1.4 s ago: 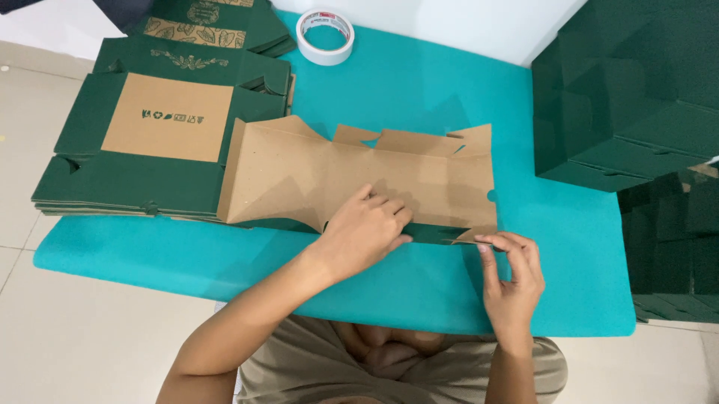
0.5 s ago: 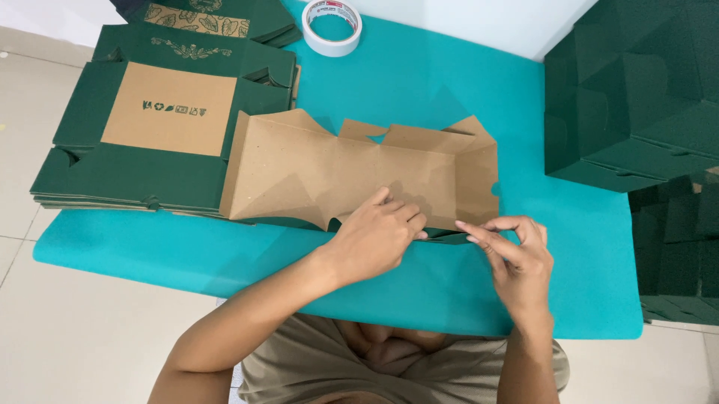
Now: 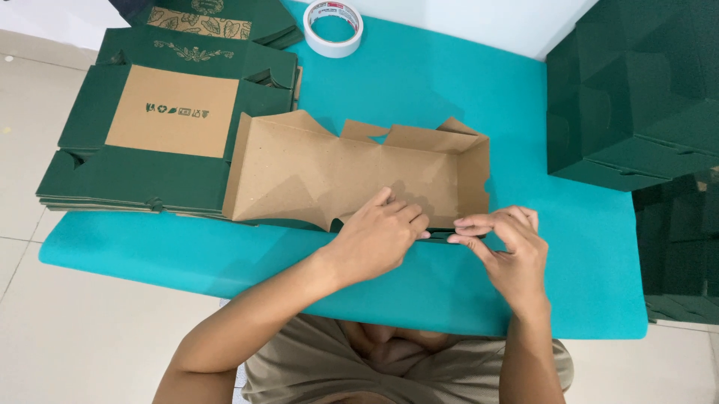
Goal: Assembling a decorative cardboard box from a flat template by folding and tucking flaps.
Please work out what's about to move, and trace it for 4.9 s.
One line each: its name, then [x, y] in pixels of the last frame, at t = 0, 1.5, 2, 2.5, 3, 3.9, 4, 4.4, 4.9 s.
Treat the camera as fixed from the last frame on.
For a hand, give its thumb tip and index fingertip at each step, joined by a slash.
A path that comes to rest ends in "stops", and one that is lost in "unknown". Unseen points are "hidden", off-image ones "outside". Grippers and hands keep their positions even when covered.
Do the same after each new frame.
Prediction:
green and brown decorative cardboard box: [362, 177] [374, 172] [374, 169] [377, 169] [379, 168] [383, 169] [383, 169] [386, 169] [399, 171]
left hand: [425, 228]/[418, 224] [393, 234]/[395, 228] [399, 224]/[399, 223] [400, 229]/[410, 225] [389, 228]/[417, 225] [387, 225]/[417, 225] [389, 225]/[415, 227] [396, 232]/[422, 233] [424, 225]/[441, 218]
right hand: [450, 231]/[460, 223] [449, 227]/[451, 227] [450, 230]/[448, 231] [450, 230]/[448, 233] [453, 230]/[447, 233] [446, 226]/[438, 233] stops

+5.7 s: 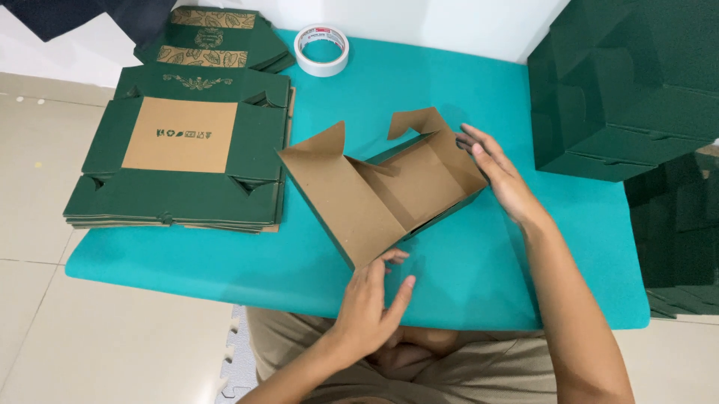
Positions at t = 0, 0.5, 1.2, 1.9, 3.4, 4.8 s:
green and brown decorative cardboard box: [388, 191] [385, 188] [422, 157] [443, 168] [450, 180] [462, 191]
left hand: [411, 281]/[399, 260] [414, 269]/[414, 241] [346, 184]/[358, 157] [381, 260]/[375, 203] [377, 254]/[386, 248] [389, 260]/[395, 247]
right hand: [476, 147]/[463, 128] [474, 107]/[437, 110] [405, 301]/[417, 253] [371, 291]/[381, 250] [442, 247]/[450, 237] [450, 248]/[456, 239]

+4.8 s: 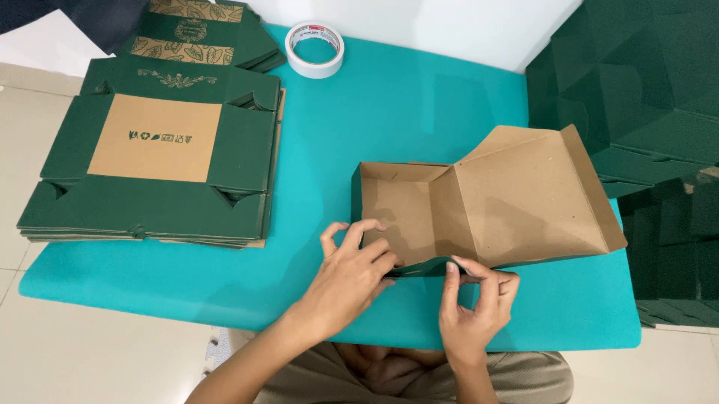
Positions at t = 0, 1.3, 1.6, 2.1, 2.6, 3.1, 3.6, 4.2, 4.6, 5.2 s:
green and brown decorative cardboard box: [466, 208] [449, 207] [449, 206] [451, 208] [451, 206] [430, 219] [421, 239] [425, 225] [424, 231] [429, 237]
left hand: [388, 278]/[394, 265] [384, 298]/[395, 287] [370, 286]/[370, 283] [384, 291]/[392, 282] [398, 292]/[404, 279] [321, 236]/[323, 196] [352, 256]/[347, 213] [354, 262]/[351, 215] [360, 215]/[348, 160] [340, 209]/[359, 176]
right hand: [452, 267]/[459, 258] [430, 277]/[428, 265] [432, 280]/[425, 271] [430, 283]/[425, 274] [427, 282]/[424, 271] [466, 265]/[459, 274] [465, 265]/[472, 246] [470, 272]/[469, 233] [536, 227]/[548, 178] [517, 229]/[540, 192]

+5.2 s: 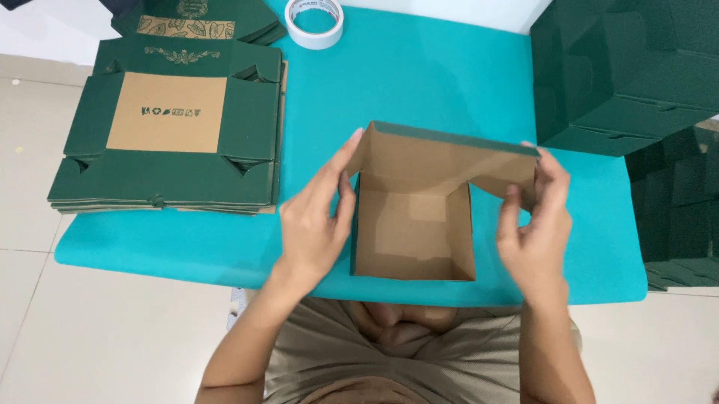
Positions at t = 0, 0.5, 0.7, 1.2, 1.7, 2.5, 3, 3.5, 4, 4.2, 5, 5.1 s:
green and brown decorative cardboard box: [427, 196] [423, 224] [416, 231] [421, 231] [414, 234] [411, 230] stops
left hand: [340, 174]/[357, 138] [334, 203]/[350, 172] [339, 245]/[344, 207] [345, 264]/[355, 222] [339, 266]/[352, 228] [369, 278]/[366, 235] [368, 280]/[363, 235] [370, 278]/[364, 234] [371, 279]/[364, 235] [365, 277]/[363, 236] [407, 219]/[391, 169] [406, 223]/[395, 170]
right hand: [514, 189]/[534, 148] [475, 197]/[514, 180] [498, 253]/[490, 214] [481, 266]/[478, 233] [477, 283]/[474, 238] [468, 274]/[458, 254] [464, 276]/[453, 258] [464, 275]/[450, 257] [465, 281]/[450, 255] [467, 280]/[445, 254] [420, 221]/[438, 174] [419, 222]/[435, 176]

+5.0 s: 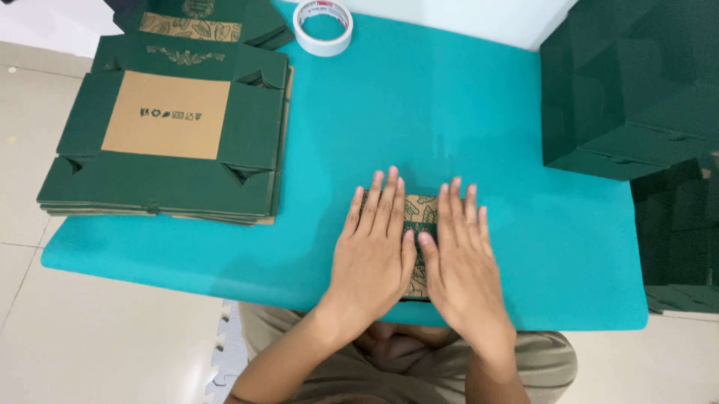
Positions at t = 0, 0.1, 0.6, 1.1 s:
left hand: [412, 235]/[398, 182] [410, 239]/[401, 183] [412, 234]/[390, 175] [316, 306]/[349, 253]
right hand: [424, 237]/[446, 189] [424, 238]/[442, 190] [433, 236]/[447, 185] [502, 323]/[467, 260]

